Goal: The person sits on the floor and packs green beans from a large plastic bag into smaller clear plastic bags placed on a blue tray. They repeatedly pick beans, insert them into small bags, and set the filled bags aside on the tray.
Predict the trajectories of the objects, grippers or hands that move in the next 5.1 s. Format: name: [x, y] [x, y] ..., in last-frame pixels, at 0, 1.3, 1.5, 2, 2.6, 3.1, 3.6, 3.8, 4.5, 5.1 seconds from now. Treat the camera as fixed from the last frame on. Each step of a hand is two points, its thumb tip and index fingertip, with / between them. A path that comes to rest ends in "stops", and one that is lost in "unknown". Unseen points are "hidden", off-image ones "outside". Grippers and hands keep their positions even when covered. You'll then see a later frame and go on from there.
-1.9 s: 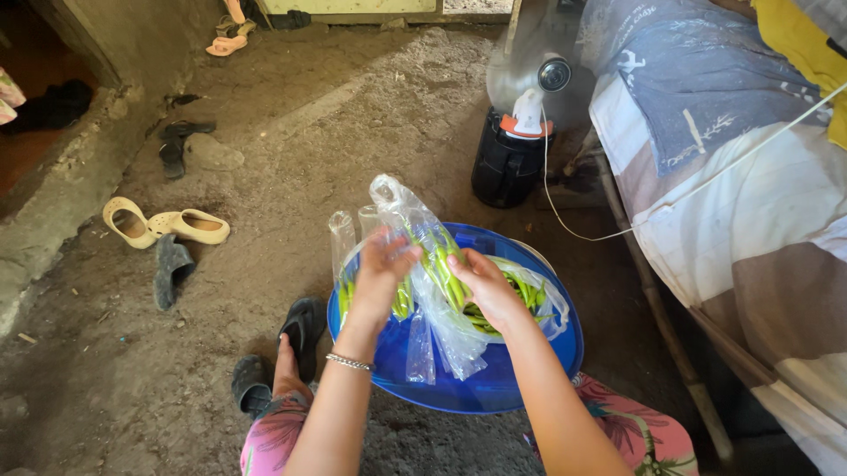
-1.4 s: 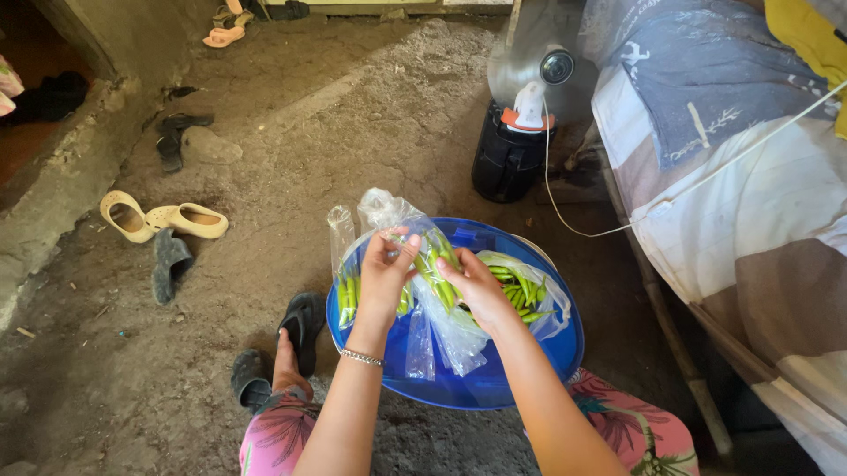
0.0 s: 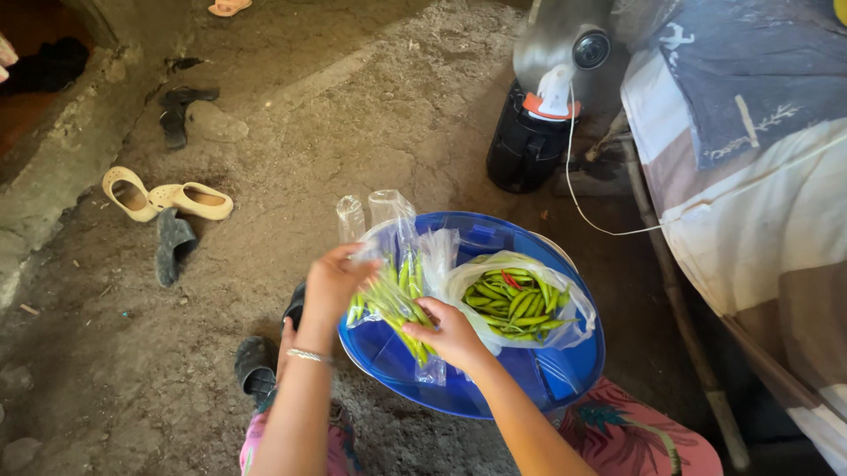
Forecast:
small clear bag of green beans: [394, 304] [374, 266] [372, 282] stops
small clear plastic bag: [431, 368] [431, 368] [426, 345] [435, 319] [453, 300] [463, 288] [451, 304] [460, 305] [449, 306] [454, 296]
left hand: [380, 263]/[367, 242] [393, 311]/[388, 295] [405, 337]/[401, 323] [438, 309]/[433, 309] [451, 278]/[453, 280] [456, 277]/[453, 274] [451, 289]/[439, 283] [458, 305]/[450, 293] [437, 295]/[422, 290] [452, 303]/[441, 293]
right hand: [402, 329]/[408, 313] [417, 291]/[413, 283] [431, 373]/[426, 353] [454, 304]/[447, 300] [477, 275]/[475, 270] [467, 282]/[463, 273] [468, 296]/[473, 296] [464, 295]/[477, 294] [461, 296]/[456, 293] [460, 277]/[468, 279]

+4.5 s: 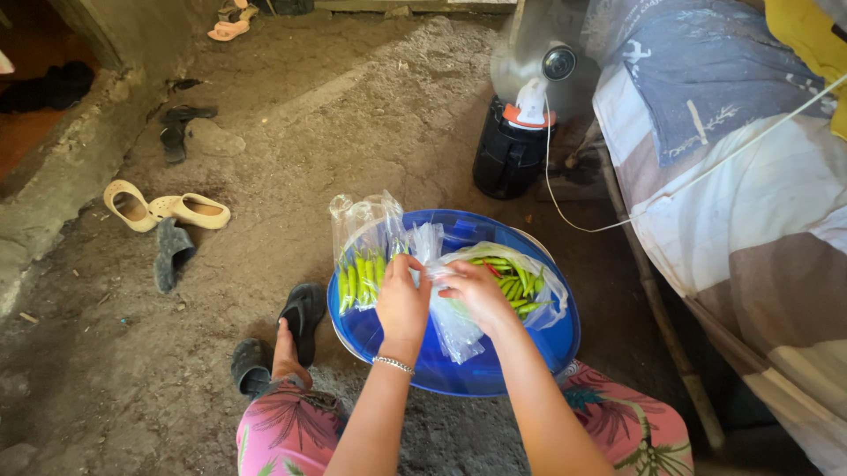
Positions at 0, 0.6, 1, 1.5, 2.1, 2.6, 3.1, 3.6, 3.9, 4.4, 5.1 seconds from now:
small clear plastic bag: [435, 278] [440, 271] [419, 270] [431, 274] [440, 271] [423, 271] [441, 282] [416, 272] [401, 256] [397, 246] [384, 264]
green bean: hidden hidden hidden hidden hidden hidden hidden hidden [503, 274] [434, 263] [384, 265]
left hand: [426, 272]/[412, 267] [439, 282]/[429, 273] [404, 271]/[391, 252] [435, 287]/[422, 274] [444, 285]/[428, 264] [412, 273]/[406, 260] [432, 292]/[434, 287] [414, 279]/[411, 278] [402, 275]/[401, 266] [403, 268]/[409, 250] [414, 285]/[409, 274]
right hand: [447, 277]/[443, 274] [446, 260]/[453, 261] [424, 279]/[433, 266] [445, 261]/[448, 255] [453, 272]/[464, 254] [434, 277]/[426, 274] [443, 293]/[441, 292] [506, 305]/[489, 293] [501, 276]/[500, 266] [444, 270]/[455, 260] [423, 283]/[421, 284]

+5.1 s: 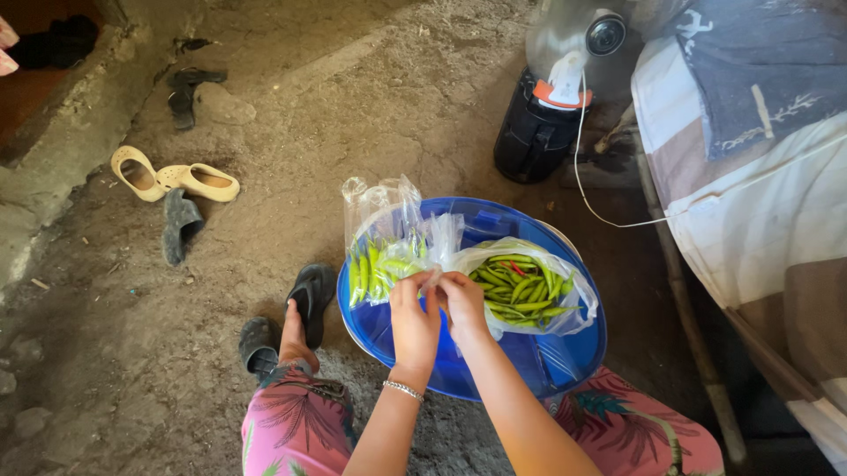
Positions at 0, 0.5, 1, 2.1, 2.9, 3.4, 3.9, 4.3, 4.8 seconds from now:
green bean: hidden hidden hidden hidden hidden [505, 271] [436, 268] hidden hidden
left hand: [433, 289]/[428, 278] [405, 272]/[407, 266] [405, 266]/[404, 259] [418, 275]/[422, 253] [406, 272]/[411, 258] [410, 269]/[412, 257] [418, 275]/[422, 259] [382, 289]/[381, 297] [388, 281]/[397, 267]
right hand: [441, 280]/[438, 282] [470, 267]/[467, 262] [471, 289]/[469, 279] [427, 265]/[431, 261] [487, 277]/[486, 271] [512, 263]/[517, 260] [451, 271]/[455, 271] [435, 273]/[440, 277] [455, 278]/[457, 284]

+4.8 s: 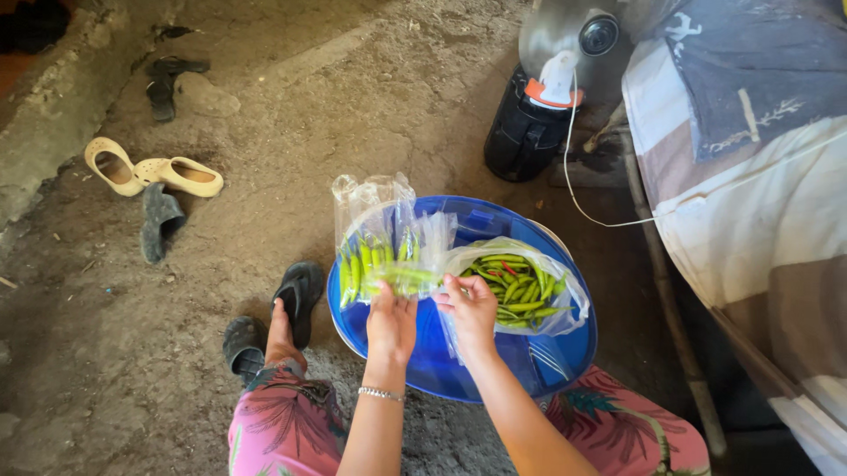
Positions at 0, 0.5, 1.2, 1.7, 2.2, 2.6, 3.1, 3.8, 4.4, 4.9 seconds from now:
small clear plastic bag: [400, 278] [408, 247] [393, 255] [397, 258] [397, 259] [397, 257] [408, 260] [397, 259] [394, 263] [390, 264]
green bean: hidden hidden hidden hidden [495, 254] [477, 273] hidden hidden hidden hidden
left hand: [380, 283]/[389, 269] [405, 251]/[396, 227] [391, 255]/[394, 238] [381, 254]/[400, 240] [410, 266]/[405, 244] [416, 267]/[402, 241] [415, 265]/[412, 244] [407, 262]/[403, 238] [405, 269]/[397, 243] [399, 290]/[397, 244]
right hand: [448, 280]/[450, 286] [461, 268]/[462, 260] [517, 256]/[512, 252] [459, 288]/[457, 272] [530, 271]/[527, 272] [509, 280]/[505, 280] [467, 281]/[464, 269] [515, 250]/[516, 244] [468, 273]/[468, 264] [475, 282]/[477, 273]

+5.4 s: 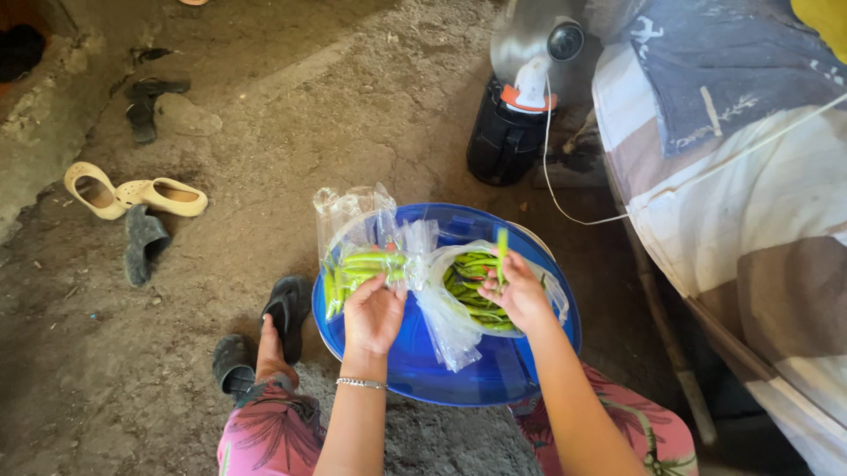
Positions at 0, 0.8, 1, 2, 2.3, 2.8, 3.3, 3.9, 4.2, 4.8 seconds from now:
green bean: [502, 255] [419, 270] [410, 268] hidden hidden hidden hidden hidden hidden hidden
green bean: hidden hidden hidden hidden hidden hidden [458, 269] [434, 277] [436, 272] [409, 281]
left hand: [381, 278]/[374, 248] [390, 278]/[382, 249] [399, 277]/[390, 250] [372, 271]/[383, 253] [385, 273]/[395, 256] [375, 276]/[384, 259] [387, 276]/[381, 257] [387, 269]/[383, 253] [381, 270]/[377, 250] [411, 282]/[393, 251]
right hand: [502, 264]/[495, 256] [447, 282]/[451, 276] [449, 282]/[450, 274] [492, 291]/[490, 287] [472, 313]/[470, 306] [478, 296]/[478, 289] [487, 287]/[481, 279] [452, 293]/[453, 283] [457, 288]/[456, 280] [439, 296]/[436, 277]

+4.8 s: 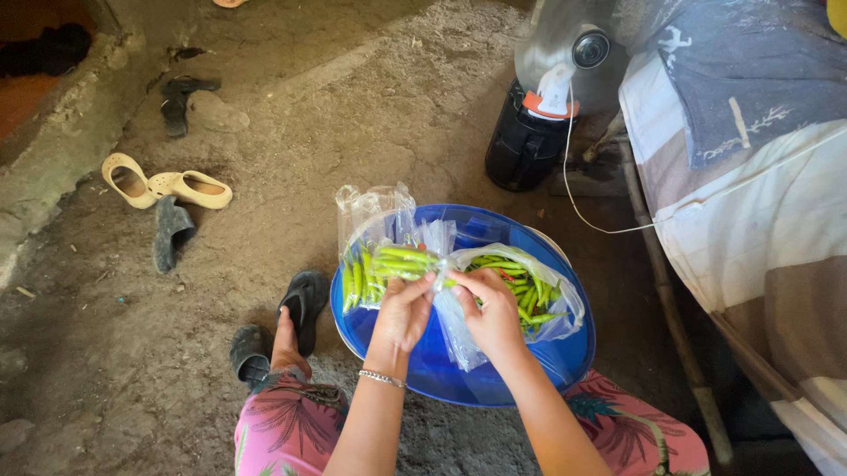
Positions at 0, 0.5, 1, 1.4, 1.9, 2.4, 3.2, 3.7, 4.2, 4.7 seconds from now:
small clear plastic bag: [405, 263] [402, 263] [411, 269] [431, 266] [411, 293] [393, 310] [406, 251] [411, 264] stops
left hand: [428, 276]/[411, 246] [427, 277]/[411, 242] [427, 279]/[439, 267] [446, 310]/[409, 268] [437, 301]/[433, 293] [380, 278]/[382, 270] [410, 285]/[410, 256] [428, 334]/[428, 316] [437, 333]/[426, 305] [454, 323]/[444, 288]
right hand: [455, 291]/[453, 272] [445, 296]/[446, 288] [449, 280]/[451, 267] [450, 253]/[450, 257] [460, 253]/[460, 243] [409, 337]/[407, 332] [435, 292]/[437, 274] [464, 340]/[468, 335] [489, 310]/[488, 315] [504, 284]/[496, 292]

